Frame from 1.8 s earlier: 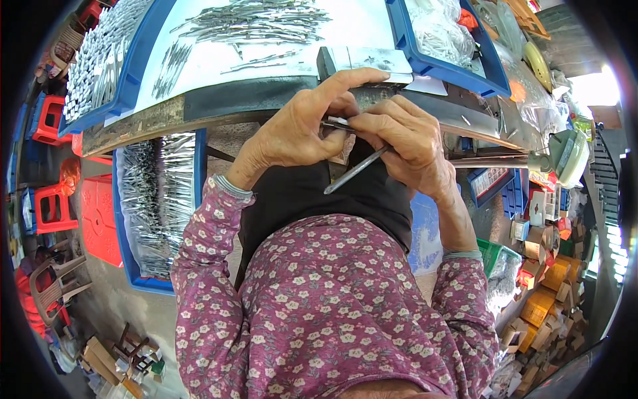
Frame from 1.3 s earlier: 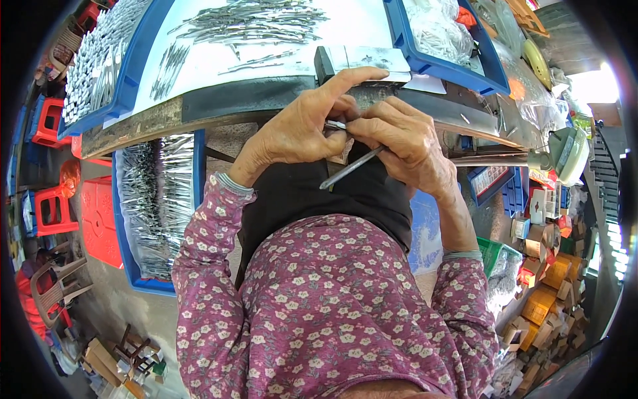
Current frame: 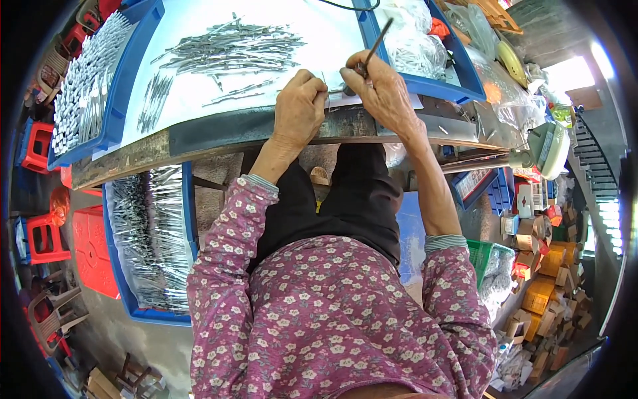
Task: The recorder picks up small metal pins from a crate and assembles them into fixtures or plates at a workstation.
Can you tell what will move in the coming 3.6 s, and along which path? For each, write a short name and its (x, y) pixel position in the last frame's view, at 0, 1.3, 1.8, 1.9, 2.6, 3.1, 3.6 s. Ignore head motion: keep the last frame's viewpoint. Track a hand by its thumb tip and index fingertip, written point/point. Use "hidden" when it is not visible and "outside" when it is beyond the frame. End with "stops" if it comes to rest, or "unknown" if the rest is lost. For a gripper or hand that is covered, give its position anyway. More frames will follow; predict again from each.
small hammer with thin metal handle: (367, 60) (452, 68) (405, 51) (404, 52) (414, 51) (405, 80) (367, 102)
slim metal tweezer-like piece: (331, 92) (347, 89) (307, 81) (272, 87) (155, 100) hidden hidden
left hand: (325, 93)/(324, 91) (341, 93)/(342, 87) (296, 89)/(294, 86) (261, 96)/(261, 92) (163, 110)/(162, 106) (209, 101)/(209, 98) (196, 97)/(198, 96)
right hand: (348, 71)/(355, 66) (436, 63)/(439, 65) (410, 59)/(410, 60) (410, 61)/(412, 61) (414, 57)/(422, 56) (382, 91)/(380, 85) (343, 111)/(340, 101)

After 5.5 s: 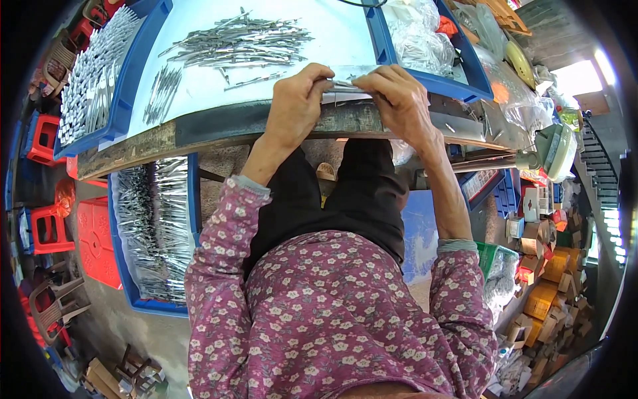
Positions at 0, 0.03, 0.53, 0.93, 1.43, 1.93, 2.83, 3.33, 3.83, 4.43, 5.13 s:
small hammer with thin metal handle: hidden hidden (385, 51) (376, 53) (404, 50) (414, 65) (409, 44) (412, 40) (413, 38) (440, 64) (420, 82)
slim metal tweezer-like piece: (339, 87) (339, 84) (340, 85) (341, 87) (342, 87) (340, 87) (228, 79) (162, 100) (161, 91) hidden hidden
slim metal tweezer-like piece: (254, 81) (254, 81) (254, 81) (254, 81) (254, 81) (254, 81) (254, 81) (254, 81) (254, 81) (257, 78) (326, 100)
left hand: (324, 88)/(331, 78) (322, 84)/(331, 75) (331, 87)/(327, 85) (331, 87)/(329, 85) (332, 86)/(330, 84) (329, 86)/(327, 83) (222, 86)/(219, 83) (170, 105)/(170, 106) (171, 102)/(171, 99) (235, 85)/(234, 83) (300, 96)/(304, 92)
right hand: (374, 94)/(362, 84) (372, 88)/(361, 79) (357, 49)/(353, 42) (356, 61)/(365, 56) (380, 49)/(389, 54) (394, 61)/(398, 66) (412, 52)/(414, 53) (411, 44)/(411, 41) (413, 48)/(416, 47) (434, 76)/(435, 71) (392, 88)/(390, 77)

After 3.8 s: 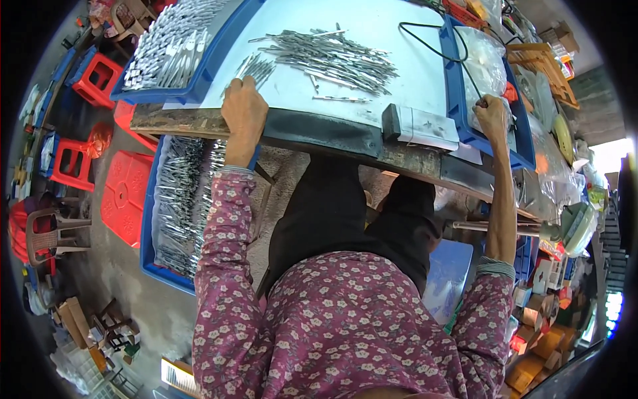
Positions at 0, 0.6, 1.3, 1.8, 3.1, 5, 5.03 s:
small hammer with thin metal handle: (480, 99) (498, 129) (483, 146) (459, 144) (428, 178) (473, 124) (476, 127)
slim metal tweezer-like piece: (341, 99) (342, 98) (407, 142) (418, 164) (418, 146) (413, 130) (415, 129)
left hand: (253, 91)/(253, 88) (319, 97)/(318, 94) (386, 131)/(390, 128) (410, 165)/(414, 161) (411, 140)/(413, 137) (400, 128)/(400, 123) (401, 127)/(402, 122)
right hand: (478, 108)/(481, 107) (491, 139)/(492, 135) (460, 146)/(460, 135) (439, 155)/(433, 150) (436, 170)/(432, 155) (453, 118)/(458, 123) (460, 119)/(462, 124)

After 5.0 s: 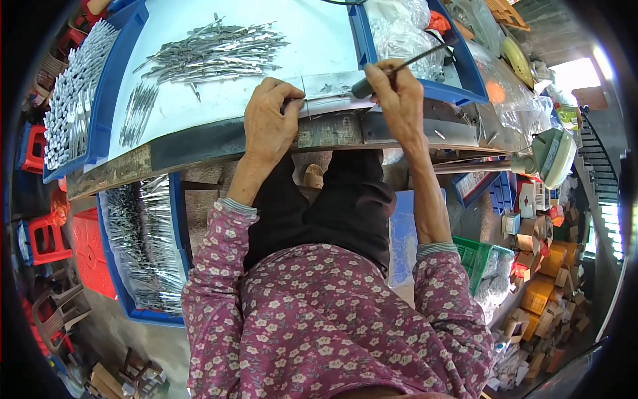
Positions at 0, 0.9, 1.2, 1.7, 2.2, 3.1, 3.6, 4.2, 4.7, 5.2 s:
small hammer with thin metal handle: (392, 72) (395, 45) (395, 43) (397, 43) (416, 39) (432, 56) (395, 63) (335, 155) (341, 151) (347, 99)
slim metal tweezer-like piece: (313, 99) (225, 100) (165, 107) hidden hidden hidden hidden hidden hidden hidden
slim metal tweezer-like piece: hidden hidden hidden hidden hidden (268, 80) (315, 107) (302, 119) (309, 117) (323, 95)
left hand: (298, 101)/(298, 95) (216, 109)/(214, 105) (164, 112)/(163, 109) (178, 96)/(181, 85) (206, 83)/(208, 73) (250, 91)/(252, 82) (304, 113)/(307, 96) (306, 126)/(305, 94) (313, 123)/(316, 93) (307, 96)/(307, 89)
right hand: (366, 68)/(374, 73) (396, 52)/(398, 50) (399, 50)/(398, 45) (398, 52)/(400, 45) (412, 58)/(406, 45) (414, 57)/(402, 48) (366, 70)/(361, 61) (343, 136)/(320, 115) (350, 135)/(326, 117) (354, 92)/(339, 81)

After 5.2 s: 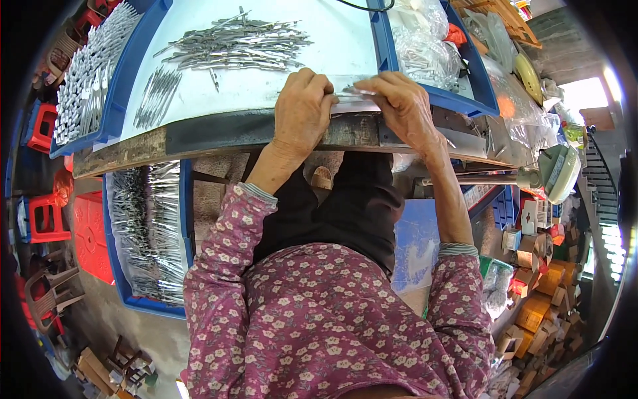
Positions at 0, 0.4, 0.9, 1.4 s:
small hammer with thin metal handle: (368, 99) (374, 63) (366, 71) (405, 66)
right hand: (373, 94)/(361, 82) (353, 72)/(353, 60) (345, 79)/(358, 75) (382, 72)/(393, 74)

